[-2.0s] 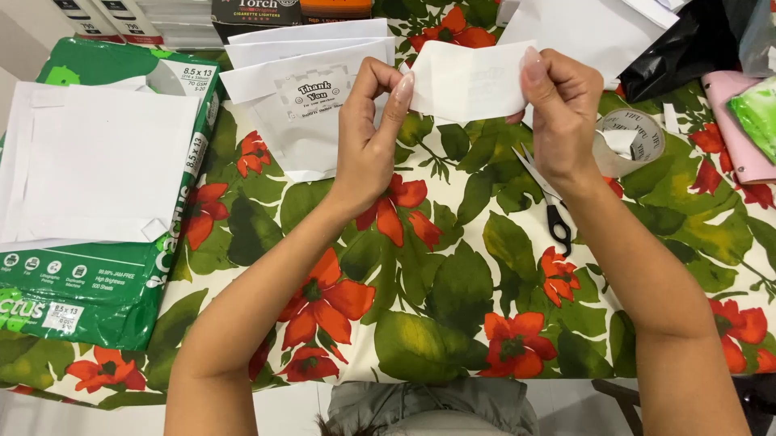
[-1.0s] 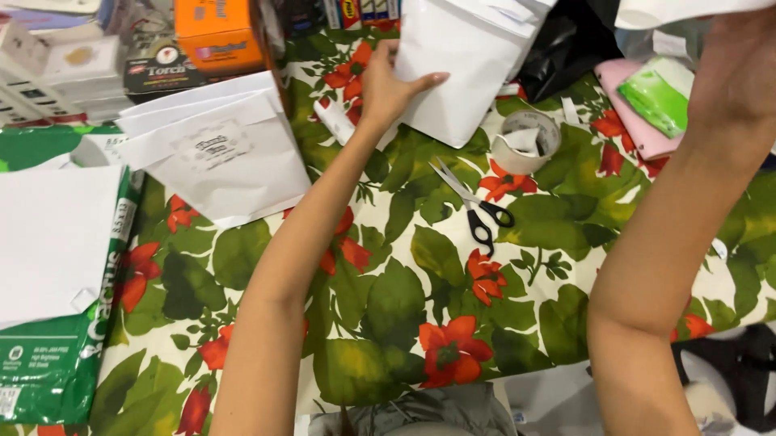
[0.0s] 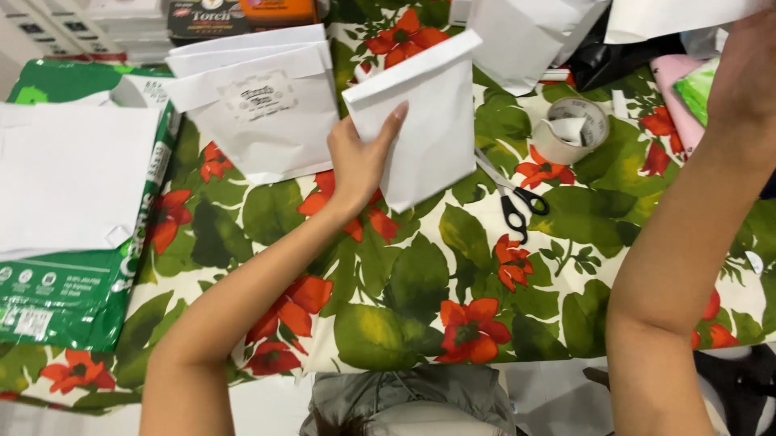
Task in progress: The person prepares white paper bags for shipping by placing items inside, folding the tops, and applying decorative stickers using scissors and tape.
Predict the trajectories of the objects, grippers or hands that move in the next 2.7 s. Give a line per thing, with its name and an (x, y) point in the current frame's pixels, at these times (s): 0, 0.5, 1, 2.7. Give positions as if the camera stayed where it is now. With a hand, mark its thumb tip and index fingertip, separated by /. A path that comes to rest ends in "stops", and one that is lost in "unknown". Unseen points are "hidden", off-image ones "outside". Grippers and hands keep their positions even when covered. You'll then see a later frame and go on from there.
white paper bag: (421, 121) (408, 158) (388, 157) (397, 240)
Thank You sticker: (673, 17) (610, 35) (629, 41) (461, 106)
left hand: (410, 105)/(393, 132) (379, 131)/(378, 125) (356, 117)/(357, 106) (414, 107)/(406, 115)
right hand: outside (615, 12)/outside (630, 21)/outside (491, 55)/(493, 80)

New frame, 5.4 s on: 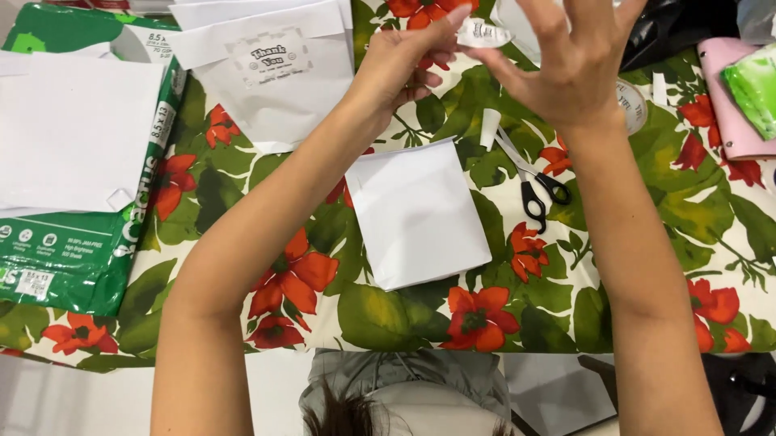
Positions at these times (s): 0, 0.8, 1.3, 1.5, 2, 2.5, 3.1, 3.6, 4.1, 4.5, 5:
white paper bag: (418, 214) (418, 214) (418, 214) (418, 214) (418, 214) (421, 219) (429, 224) (418, 174) (406, 153) (410, 152) (412, 145)
Thank You sticker: (483, 34) (455, 48) (426, 65) (440, 90) (428, 138) (423, 126) (434, 156) (486, 155) (454, 153) (445, 155) (446, 154)
left hand: (461, 14)/(460, 51) (444, 51)/(429, 67) (413, 66)/(393, 83) (421, 92)/(406, 100) (374, 98)/(400, 124) (389, 171)/(393, 167) (400, 151)/(384, 165) (414, 111)/(385, 142) (396, 132)/(420, 103) (391, 188)/(426, 102) (385, 199)/(426, 96)
right hand: (464, 45)/outside (431, 73)/(457, 33) (474, 89)/(485, 15) (482, 54)/(459, 72) (460, 136)/(489, 117) (442, 119)/(430, 117) (449, 142)/(441, 141) (495, 120)/(501, 128) (466, 114)/(470, 119) (458, 116)/(467, 124) (464, 114)/(473, 124)

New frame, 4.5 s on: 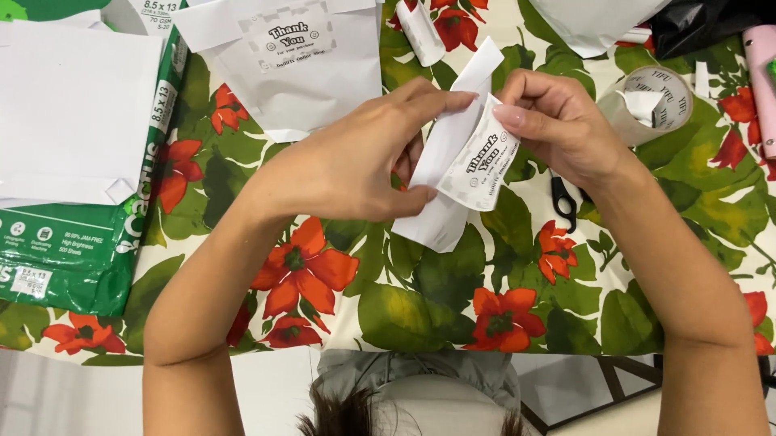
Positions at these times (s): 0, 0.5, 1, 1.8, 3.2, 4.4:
white paper bag: (446, 155) (450, 145) (456, 148) (470, 146) (469, 148) (449, 175)
Thank You sticker: (481, 157) (484, 157) (477, 154) (475, 155) (482, 149) (457, 163)
left hand: (427, 198)/(470, 101) (422, 210)/(472, 95) (430, 215)/(476, 92) (441, 214)/(491, 85) (470, 141)/(429, 151) (431, 142)/(423, 145)
right hand: (500, 115)/(508, 124) (508, 113)/(516, 124) (493, 117)/(505, 124) (472, 131)/(502, 129) (487, 121)/(512, 120) (486, 149)/(503, 136)

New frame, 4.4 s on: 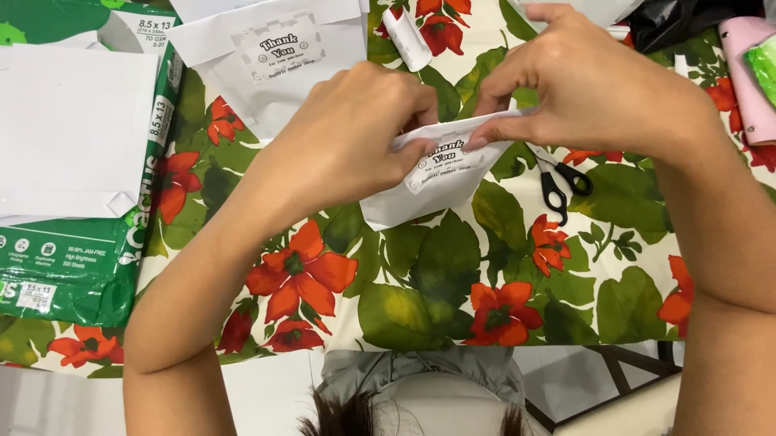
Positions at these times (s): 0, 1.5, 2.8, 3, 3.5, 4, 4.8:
white paper bag: (436, 173) (432, 138) (433, 130) (433, 129) (430, 136) (420, 127) (350, 111)
Thank You sticker: (444, 161) (436, 119) (440, 110) (441, 103) (437, 113) (433, 102) (343, 84)
left hand: (418, 143)/(411, 146) (438, 101)/(417, 106) (408, 148)/(406, 116) (417, 101)/(384, 123) (421, 93)/(412, 101) (390, 79)/(390, 92) (288, 91)/(291, 79)
right hand: (472, 147)/(487, 133) (449, 116)/(453, 97) (470, 135)/(469, 90) (463, 107)/(484, 97) (438, 113)/(467, 95) (480, 75)/(481, 68) (383, 45)/(393, 39)

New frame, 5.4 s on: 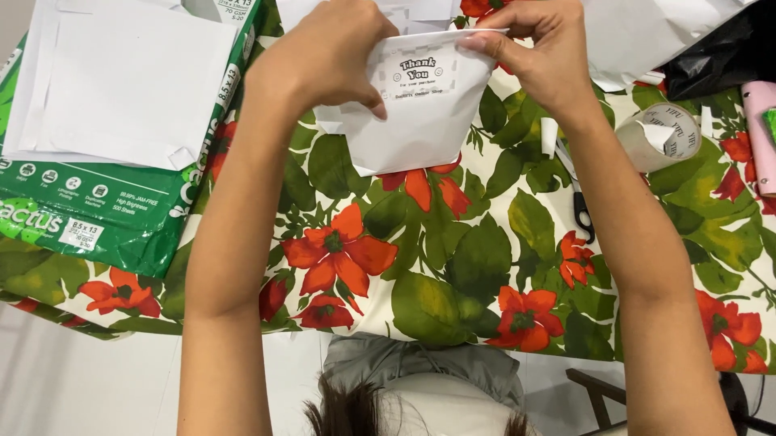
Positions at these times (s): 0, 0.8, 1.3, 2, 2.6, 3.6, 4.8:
white paper bag: (415, 104) (384, 91) (380, 79) (369, 78) stops
Thank You sticker: (417, 74) (389, 52) (386, 43) (373, 43) stops
left hand: (376, 122)/(373, 69) (342, 29)/(337, 23) (345, 10)/(339, 11) (504, 135)/(516, 122) (505, 200)/(512, 164) (497, 221)/(513, 176) (497, 225)/(509, 189)
right hand: (461, 37)/(470, 42) (448, 46)/(476, 2) (462, 164)/(462, 130) (477, 234)/(470, 183) (502, 233)/(491, 201) (531, 210)/(532, 200) unknown

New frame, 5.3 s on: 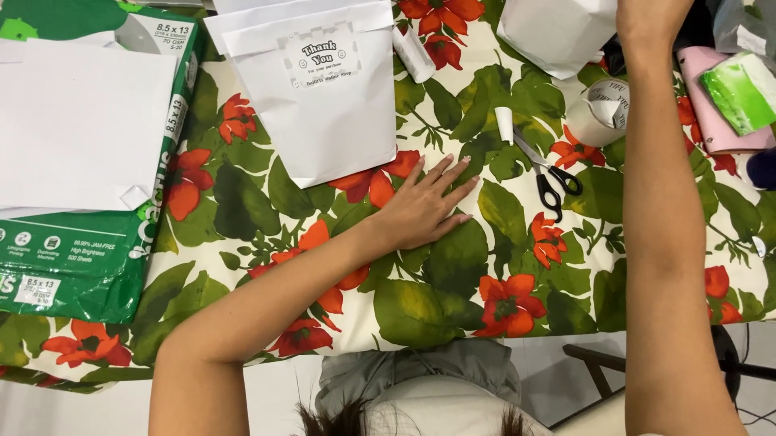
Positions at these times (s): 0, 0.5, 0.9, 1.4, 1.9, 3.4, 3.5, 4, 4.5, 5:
white paper bag: (537, 62) (506, 103) (476, 143) (472, 136) (480, 150) (460, 126) (453, 113) (443, 116) stops
curled Thank You sticker: (412, 53) (412, 53) (412, 53) (412, 53) (412, 53) (466, 34) (484, 48) (524, 75) (505, 89) (502, 93)
left hand: (468, 219)/(476, 183) (446, 162)/(457, 149) (447, 159)/(406, 103) (455, 170)/(440, 132) (449, 182)/(437, 142) (429, 167)/(411, 131) (424, 159)/(405, 126) stops

